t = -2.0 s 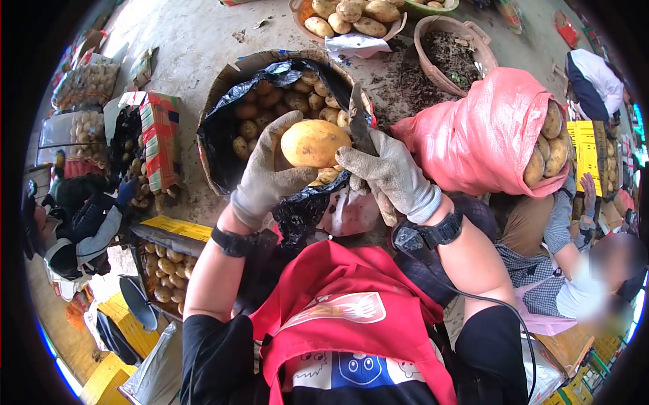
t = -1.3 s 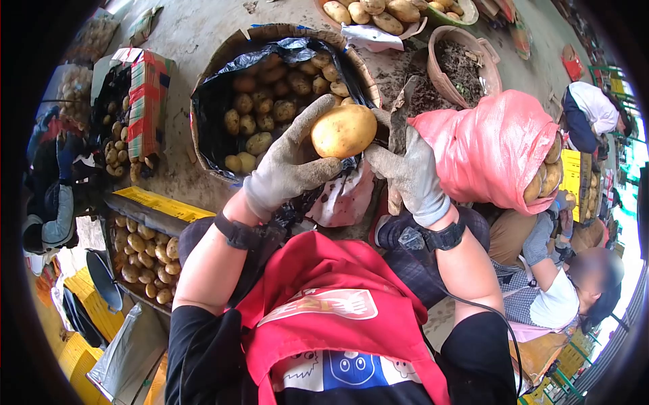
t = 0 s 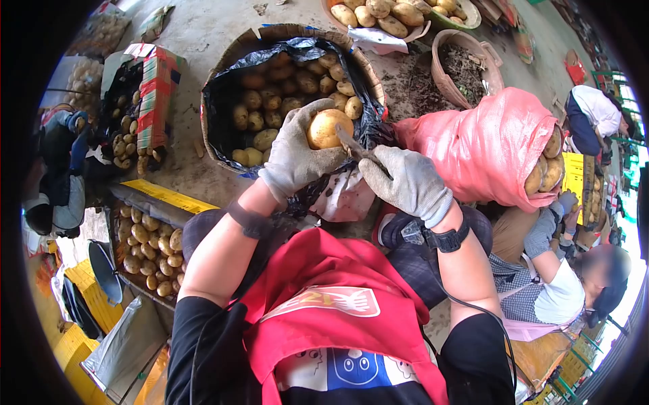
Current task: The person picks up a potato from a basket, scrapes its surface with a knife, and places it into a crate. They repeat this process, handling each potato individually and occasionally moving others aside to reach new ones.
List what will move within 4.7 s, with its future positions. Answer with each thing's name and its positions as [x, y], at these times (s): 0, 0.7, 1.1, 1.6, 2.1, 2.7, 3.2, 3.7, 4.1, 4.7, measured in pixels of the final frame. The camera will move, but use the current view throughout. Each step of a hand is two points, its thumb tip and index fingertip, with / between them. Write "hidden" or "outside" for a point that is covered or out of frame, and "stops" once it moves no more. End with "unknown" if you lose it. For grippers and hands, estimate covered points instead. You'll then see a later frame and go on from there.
dirty knife: [359, 151] [343, 170] [393, 134] [385, 133] [373, 125] [381, 120] [380, 125] [382, 124] hidden hidden
smooth oval potato: [331, 130] [331, 152] [183, 169] hidden hidden hidden hidden hidden hidden hidden
long rough potato: hidden hidden hidden hidden [246, 111] [249, 108] [253, 107] [349, 129] [152, 261] hidden
small round potato: hidden hidden hidden hidden hidden hidden [242, 125] [299, 165] [206, 279] hidden
left hand: [347, 153]/[330, 105] [334, 175]/[332, 128] [189, 194]/[175, 155] [167, 264]/[160, 255] [255, 149]/[260, 140] [253, 117]/[240, 102] [254, 113]/[245, 103] [312, 121]/[320, 108] [148, 249]/[197, 213] [104, 402]/[93, 381]
right hand: [366, 164]/[375, 166] [358, 184]/[371, 186] [393, 151]/[402, 157] [388, 147]/[399, 152] [378, 139]/[389, 138] [389, 131]/[396, 127] [388, 137]/[402, 139] [371, 151]/[371, 138] [377, 157]/[362, 151] [370, 136]/[366, 146]

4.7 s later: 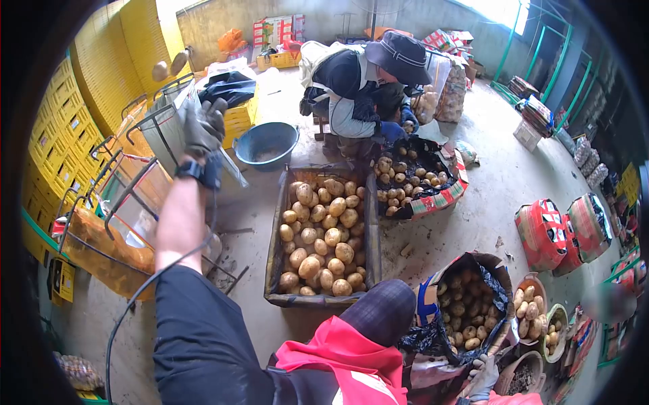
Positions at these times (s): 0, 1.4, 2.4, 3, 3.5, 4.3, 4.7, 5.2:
dirty knife: hidden [522, 357] [506, 367] [495, 376] [495, 365] hidden hidden [487, 374]
oblong yellow potato: [440, 337] [440, 337] [487, 346] [483, 360] [484, 352] [310, 180] hidden hidden
left hand: [194, 103]/[217, 101] [447, 329]/[447, 320] [480, 352]/[489, 341] [479, 364]/[487, 347] [486, 350]/[487, 338] [282, 186]/[316, 177] [194, 175]/[211, 168] [465, 247]/[467, 249]
right hand: [495, 355]/[484, 358] [514, 354]/[513, 351] [501, 366]/[495, 368] [488, 373]/[489, 364] [481, 368]/[492, 354] [481, 356]/[479, 351] [475, 354]/[473, 351] [493, 368]/[491, 361]

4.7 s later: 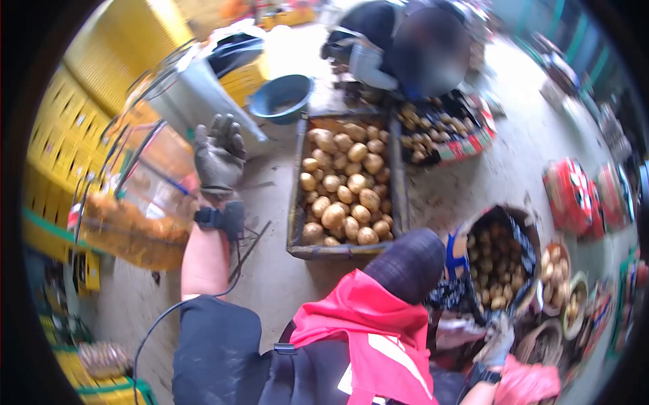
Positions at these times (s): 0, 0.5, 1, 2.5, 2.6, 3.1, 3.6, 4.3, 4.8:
dirty knife: hidden [515, 340] [532, 322] [523, 316] [511, 312] [509, 314] [506, 310] [523, 318] [522, 319]
large muddy potato: hidden hidden [472, 278] [508, 309] [508, 309] [508, 306] [509, 309] stops
left hand: [202, 128]/[220, 117] [502, 198]/[503, 201] [468, 282]/[472, 269] [502, 323]/[519, 300] [499, 324]/[518, 299] [499, 323]/[518, 294] [501, 324]/[519, 298] [510, 320]/[518, 305] [503, 325]/[523, 301]
right hand: [505, 316]/[503, 313] [522, 334]/[520, 326] [527, 329]/[529, 323] [517, 324]/[513, 330] [509, 323]/[507, 329] [512, 320]/[510, 328] [505, 322]/[503, 330] [519, 326]/[516, 331] [516, 327]/[513, 334]

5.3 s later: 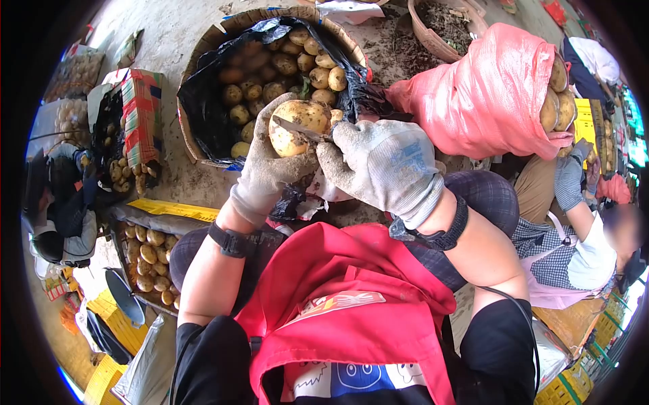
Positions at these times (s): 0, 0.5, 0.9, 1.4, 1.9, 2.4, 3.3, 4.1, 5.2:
dirty knife: [302, 133] [335, 100] [339, 91] [311, 140] [290, 179] [311, 139] [315, 118] [318, 119] [361, 146]
large muddy potato: [299, 128] [298, 134] [295, 134] [294, 134] [297, 130] [292, 136] [295, 136] [288, 119] [210, 289]
left hand: [320, 158]/[294, 98] [307, 162]/[305, 109] [255, 130]/[308, 117] [267, 129]/[303, 109] [306, 161]/[300, 115] [293, 153]/[320, 124] [297, 147]/[305, 114] [315, 157]/[314, 120] [158, 286]/[172, 259]
right hand: [328, 148]/[351, 148] [347, 125]/[358, 127] [351, 117]/[359, 120] [319, 168]/[341, 158] [309, 179]/[329, 172] [324, 155]/[340, 153] [329, 135]/[350, 136] [331, 134]/[349, 134] [372, 153]/[375, 161]

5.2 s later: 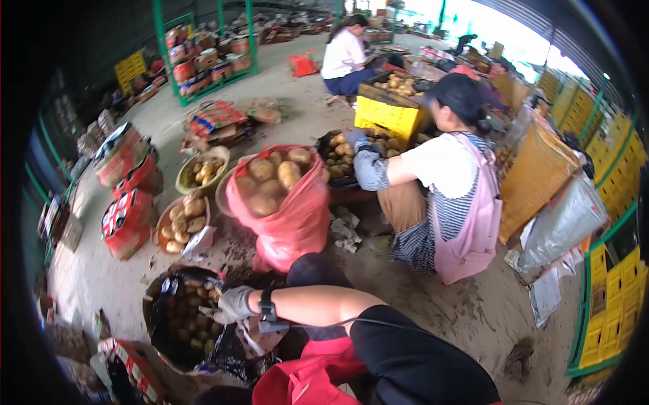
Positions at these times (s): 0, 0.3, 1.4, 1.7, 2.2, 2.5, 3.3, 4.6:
dirty knife: [209, 311] hidden hidden hidden [194, 282] [178, 259] hidden [194, 277]
left hand: outside/[182, 404] outside outside outside [161, 400]/[155, 395] [184, 324]/[174, 316] [208, 289]/[199, 285] [190, 305]/[191, 293]
right hand: [210, 310]/[226, 312] [214, 322]/[230, 322] [277, 338]/[265, 330] [265, 334]/[261, 329] [187, 288]/[187, 285] [193, 277]/[179, 259] [207, 282]/[205, 281] [194, 295]/[190, 281]

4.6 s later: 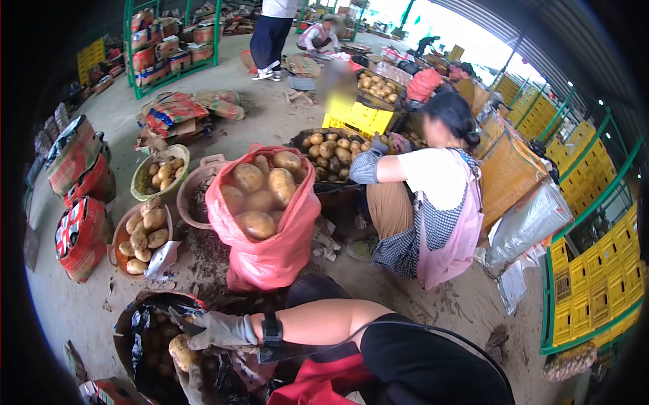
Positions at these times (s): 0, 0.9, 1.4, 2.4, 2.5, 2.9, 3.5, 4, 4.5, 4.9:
dirty knife: [185, 322] [181, 324] [179, 324] [190, 334] [188, 338] [186, 341] [187, 341] [186, 354] [200, 371] [195, 360]
left hand: [191, 360]/[181, 339] [194, 365]/[189, 348] [190, 366]/[187, 348] [199, 370]/[172, 347] [198, 369]/[174, 348] [195, 371]/[180, 348] [207, 365]/[178, 351] [202, 364]/[173, 351] [207, 360]/[175, 350] [208, 359]/[175, 349]
right hand: [193, 348]/[178, 325] [184, 341]/[191, 345] [184, 341]/[191, 346] [188, 349]/[187, 344] [190, 354]/[181, 342] [195, 366]/[177, 346] [198, 350]/[208, 348] [198, 360]/[205, 360] [211, 371]/[220, 365] [206, 363]/[215, 358]

